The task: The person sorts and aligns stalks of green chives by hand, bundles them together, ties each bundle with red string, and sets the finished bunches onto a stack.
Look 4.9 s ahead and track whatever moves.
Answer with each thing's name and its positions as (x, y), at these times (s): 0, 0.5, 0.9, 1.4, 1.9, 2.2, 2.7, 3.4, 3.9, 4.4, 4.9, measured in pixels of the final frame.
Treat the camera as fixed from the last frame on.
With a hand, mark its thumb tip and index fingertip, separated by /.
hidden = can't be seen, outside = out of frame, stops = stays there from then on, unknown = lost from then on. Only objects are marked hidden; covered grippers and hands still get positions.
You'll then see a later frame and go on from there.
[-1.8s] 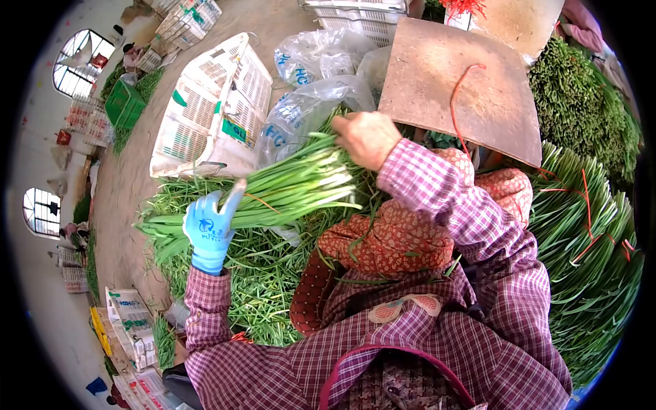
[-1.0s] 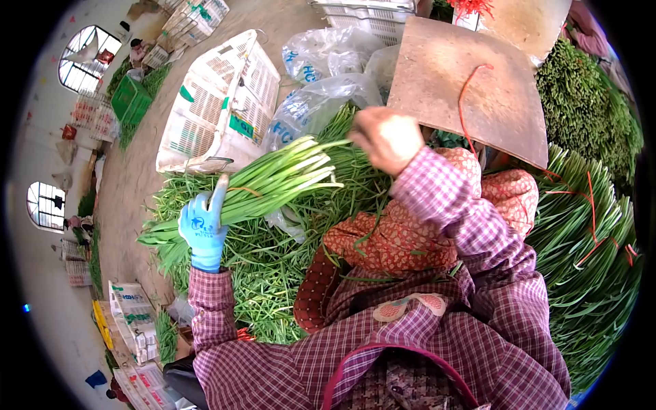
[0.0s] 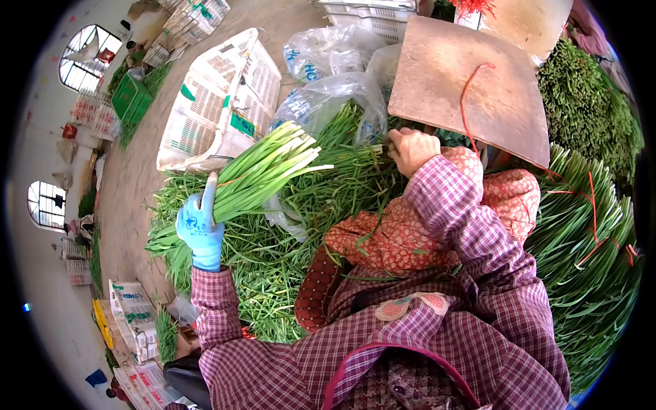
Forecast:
bunch of green chives: (246, 184) (257, 180) (264, 177) (266, 178) (273, 180) (290, 182) (391, 232) (404, 235) (399, 248) (397, 252) (401, 240)
left hand: (217, 201)/(211, 174) (226, 194)/(221, 163) (227, 197)/(234, 158) (228, 195)/(238, 157) (242, 189)/(251, 154) (263, 193)/(265, 150) (375, 269)/(371, 212) (380, 277)/(373, 220) (382, 273)/(375, 224) (381, 273)/(375, 225) (380, 279)/(369, 222)
right hand: (386, 150)/(393, 143) (320, 168)/(332, 162) (315, 155)/(330, 153) (325, 161)/(331, 153) (322, 176)/(327, 169) (355, 169)/(356, 159) (435, 198)/(435, 192) (461, 90)/(445, 76) (400, 224)/(406, 210) (393, 223)/(406, 210) (390, 182)/(385, 180)

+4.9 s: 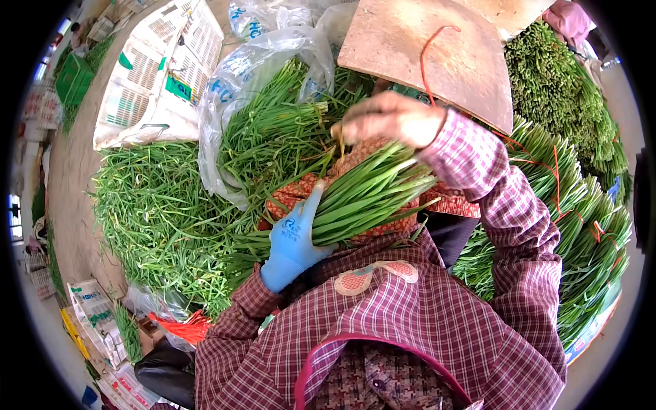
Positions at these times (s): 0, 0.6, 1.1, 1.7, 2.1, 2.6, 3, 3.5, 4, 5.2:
bunch of green chives: (354, 203) (269, 148) (222, 115) (198, 99) (184, 112) (188, 124) (199, 119) (196, 128) (211, 109) (323, 83)
left hand: (333, 248)/(317, 184) (254, 205)/(261, 176) (218, 181)/(244, 164) (192, 135)/(214, 108) (176, 145)/(207, 92) (184, 168)/(217, 118) (202, 181)/(239, 113) (201, 182)/(231, 121) (224, 149)/(241, 141) (352, 151)/(372, 163)
right hand: (343, 135)/(335, 134) (387, 85)/(389, 66) (296, 95)/(305, 51) (395, 107)/(386, 102) (336, 92)/(303, 96) (368, 1)/(358, 6) (235, 92)/(243, 68) (364, 79)/(339, 77) (352, 24)/(328, 40) outside/(295, 12)

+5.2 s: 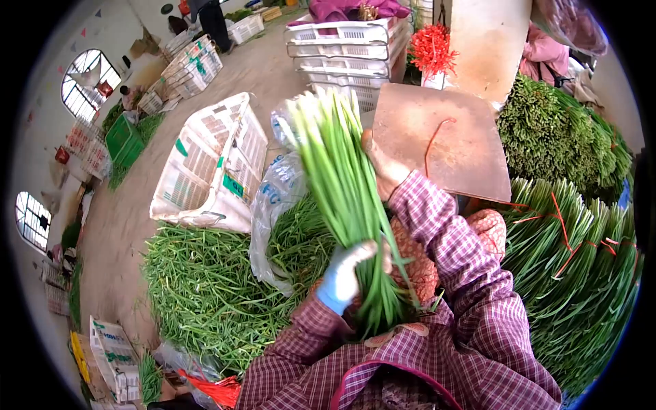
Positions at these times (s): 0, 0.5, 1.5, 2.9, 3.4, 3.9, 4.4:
bunch of green chives: (348, 200) (353, 234) (216, 189) (256, 180) (257, 188) (256, 195) (265, 191)
left hand: (368, 241)/(383, 249) (264, 214)/(283, 181) (108, 148)/(110, 145) (143, 153)/(148, 154) (141, 160)/(146, 161) (142, 160)/(144, 161) (157, 147)/(163, 147)
right hand: (367, 134)/(327, 145) (338, 189)/(312, 190) (368, 181)/(373, 176) (344, 217)/(337, 207) (323, 220)/(319, 214) (338, 225)/(347, 214) (353, 146)/(349, 151)

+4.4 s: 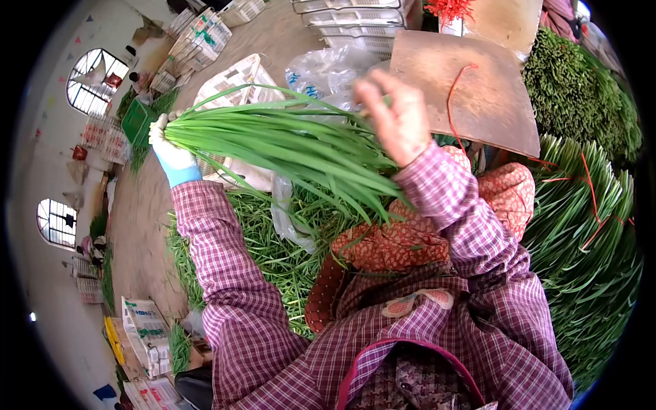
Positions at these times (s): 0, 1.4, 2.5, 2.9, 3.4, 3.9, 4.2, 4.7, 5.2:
bunch of green chives: (277, 146) (265, 145) (409, 219) (294, 217) (280, 231) (279, 236) (280, 241) (273, 222) (276, 219)
left hand: (160, 118)/(167, 117) (142, 128)/(146, 131) (463, 283)/(459, 273) (195, 244)/(186, 236) (168, 255)/(158, 245) (170, 274)/(162, 261) (180, 279)/(169, 268) (215, 245)/(206, 228) (226, 205)/(218, 197)
right hand: (358, 85)/(355, 92) (361, 238)/(365, 222) (440, 159)/(442, 160) (388, 152)/(386, 146) (343, 188)/(340, 179) (345, 215)/(340, 201) (342, 220)/(340, 208) (369, 158)/(374, 155) (387, 120)/(388, 112)

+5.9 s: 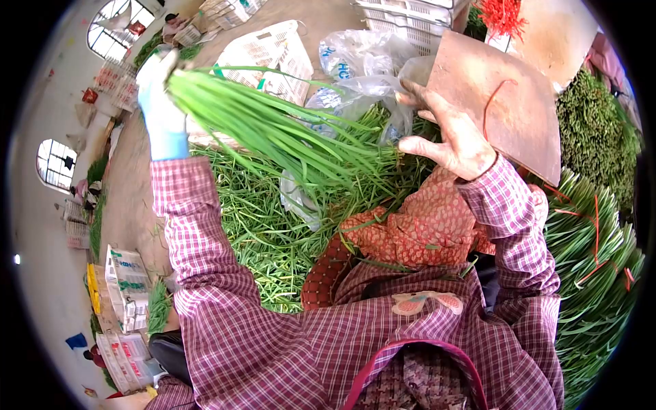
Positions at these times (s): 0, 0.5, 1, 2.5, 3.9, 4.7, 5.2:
bunch of green chives: (261, 125) (378, 92) (414, 41) (521, 111) stops
bunch of green chives: hidden hidden hidden (359, 153) (335, 130) (355, 128) (411, 171)
left hand: (170, 56)/(172, 56) (480, 81)/(479, 76) (510, 15)/outside (378, 175)/(380, 145) (348, 155)/(343, 141) (281, 133)/(284, 123) (370, 159)/(363, 157)
right hand: (402, 150)/(409, 88) (368, 126)/(380, 73) (363, 84)/(400, 30) (443, 118)/(448, 93) (322, 116)/(325, 106) (341, 80)/(339, 71) (438, 125)/(428, 115)

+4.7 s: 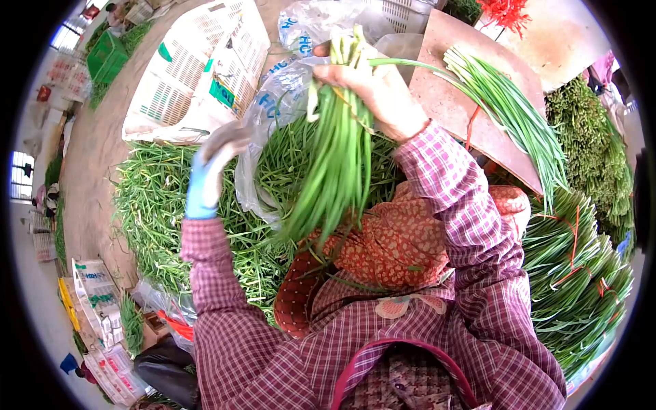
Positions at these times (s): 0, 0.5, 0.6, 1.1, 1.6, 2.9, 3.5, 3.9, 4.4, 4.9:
bunch of green chives: (338, 143) (410, 202) (411, 195) (387, 189) (379, 196) (348, 171) (330, 172) (312, 161) (270, 145) (270, 150)
left hand: (234, 141)/(237, 122) (337, 148)/(329, 145) (336, 157)/(328, 154) (273, 119)/(289, 112) (236, 116)/(262, 97) (306, 136)/(304, 98) (348, 224)/(303, 101) (324, 209)/(316, 177) (265, 179)/(248, 138) (264, 177)/(251, 126)
right hand: (323, 73)/(317, 58) (450, 147)/(432, 126) (442, 143)/(425, 124) (401, 115)/(394, 102) (387, 113)/(377, 87) (331, 78)/(320, 53) (313, 59)/(311, 20) (422, 24)/(377, 27) (380, 142)/(392, 112) (374, 88)/(388, 84)

